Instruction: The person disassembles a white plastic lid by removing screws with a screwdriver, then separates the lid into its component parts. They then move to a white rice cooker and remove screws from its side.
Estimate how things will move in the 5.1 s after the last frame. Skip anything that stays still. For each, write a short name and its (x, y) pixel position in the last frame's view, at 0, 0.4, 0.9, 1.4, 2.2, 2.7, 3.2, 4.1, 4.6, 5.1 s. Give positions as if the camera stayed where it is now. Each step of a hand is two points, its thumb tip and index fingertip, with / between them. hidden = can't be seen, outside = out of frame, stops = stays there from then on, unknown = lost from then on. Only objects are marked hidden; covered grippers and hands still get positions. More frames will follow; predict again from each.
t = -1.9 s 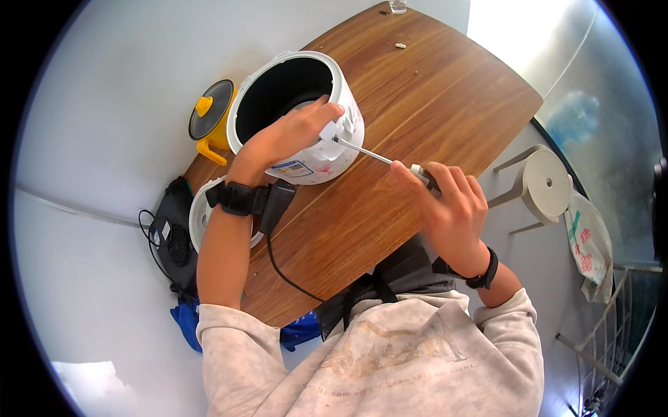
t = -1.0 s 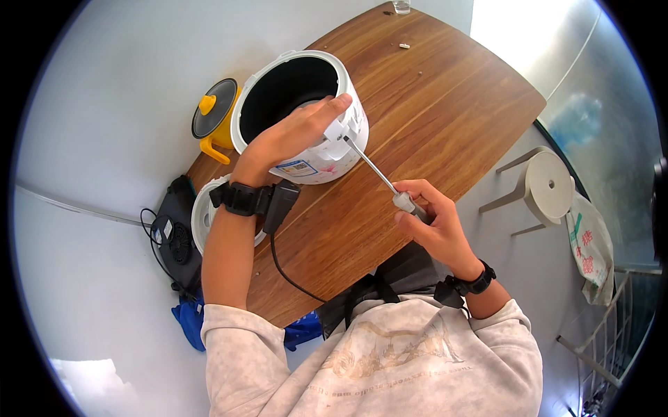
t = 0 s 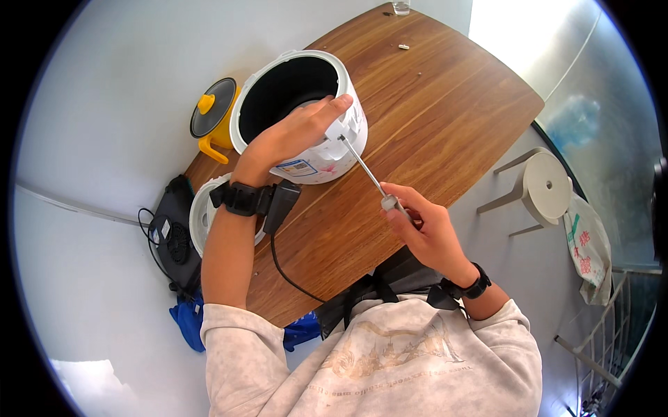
screwdriver with grey and white handle: (384, 195) (404, 172) (412, 165) (398, 190) (399, 189) (398, 188) (404, 180) (425, 173) (395, 195) (393, 196)
right hand: (390, 215)/(382, 190) (413, 194)/(398, 167) (427, 172)/(421, 153) (399, 202)/(402, 198) (401, 201)/(405, 192) (399, 200)/(405, 190) (422, 190)/(406, 182) (427, 193)/(426, 168) (403, 203)/(390, 197) (404, 201)/(386, 200)

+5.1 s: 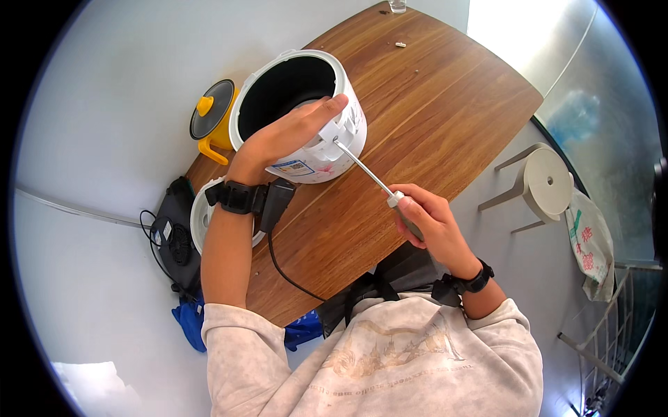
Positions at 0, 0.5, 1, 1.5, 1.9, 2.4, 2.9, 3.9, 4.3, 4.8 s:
screwdriver with grey and white handle: (390, 194) (392, 190) (405, 178) (405, 186) (409, 198) (392, 187) (392, 187) (393, 181) (412, 154) (406, 177)
left hand: (346, 94)/(340, 116) (345, 96)/(339, 117) (343, 105)/(338, 106) (346, 108)/(342, 108) (343, 95)/(338, 112) (341, 92)/(339, 107) (341, 91)/(341, 104) (336, 88)/(335, 105) (338, 94)/(334, 109) (339, 94)/(333, 115)
right hand: (401, 199)/(384, 198) (409, 188)/(384, 194) (413, 183)/(400, 170) (419, 203)/(406, 177) (412, 207)/(402, 204) (397, 196)/(386, 186) (396, 197)/(385, 185) (394, 197)/(394, 170) (426, 165)/(412, 151) (408, 199)/(397, 180)

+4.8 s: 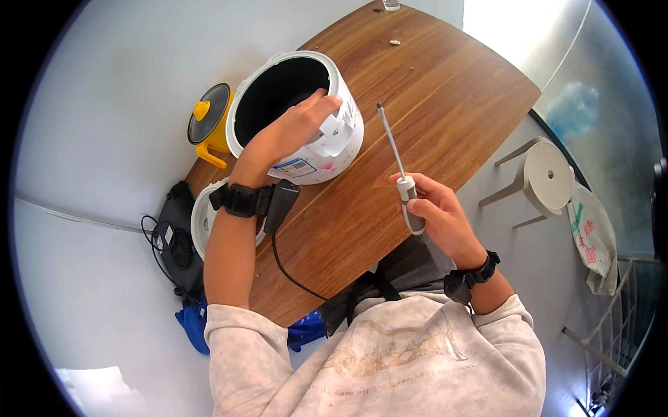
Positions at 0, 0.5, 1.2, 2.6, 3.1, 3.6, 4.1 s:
screwdriver with grey and white handle: (403, 175) (394, 186) (391, 187) (393, 184) (394, 182) (395, 177) (401, 175)
right hand: (406, 197)/(394, 178) (411, 189)/(384, 191) (410, 186)/(381, 198) (398, 203)/(400, 182) (399, 201)/(399, 177) (399, 193)/(399, 174) (406, 186)/(407, 172)

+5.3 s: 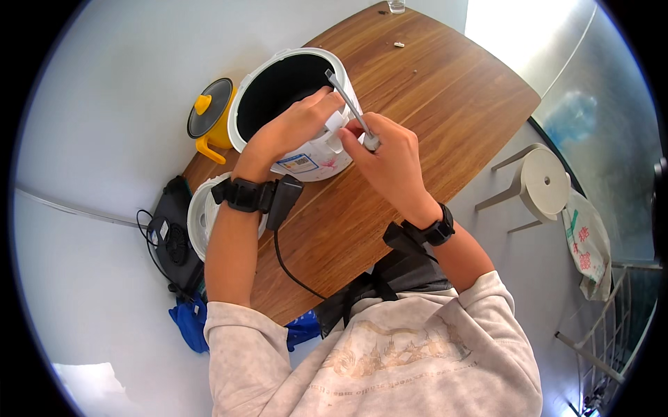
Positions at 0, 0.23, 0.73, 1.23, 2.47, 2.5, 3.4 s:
screwdriver with grey and white handle: (364, 127) (359, 129) (363, 129) (363, 129) (370, 134) (370, 136) (424, 126)
right hand: (344, 134)/(352, 131) (343, 133)/(351, 129) (343, 135)/(353, 129) (343, 134)/(353, 129) (353, 144)/(359, 137) (354, 147)/(360, 140) (429, 137)/(429, 122)

